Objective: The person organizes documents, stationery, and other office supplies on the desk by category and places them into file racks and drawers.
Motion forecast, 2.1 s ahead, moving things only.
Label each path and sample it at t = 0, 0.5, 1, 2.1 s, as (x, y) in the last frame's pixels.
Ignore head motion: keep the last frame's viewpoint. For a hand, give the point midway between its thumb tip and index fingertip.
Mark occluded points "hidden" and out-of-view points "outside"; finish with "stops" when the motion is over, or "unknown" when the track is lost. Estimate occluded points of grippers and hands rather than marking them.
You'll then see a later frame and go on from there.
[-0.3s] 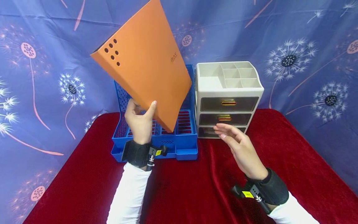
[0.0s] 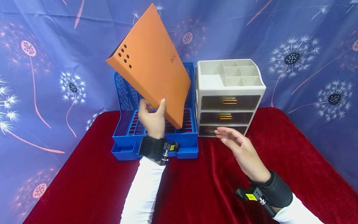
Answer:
orange file folder: (155, 65) (166, 77) (170, 87) hidden
left hand: (162, 99) (172, 105) (180, 110) unknown

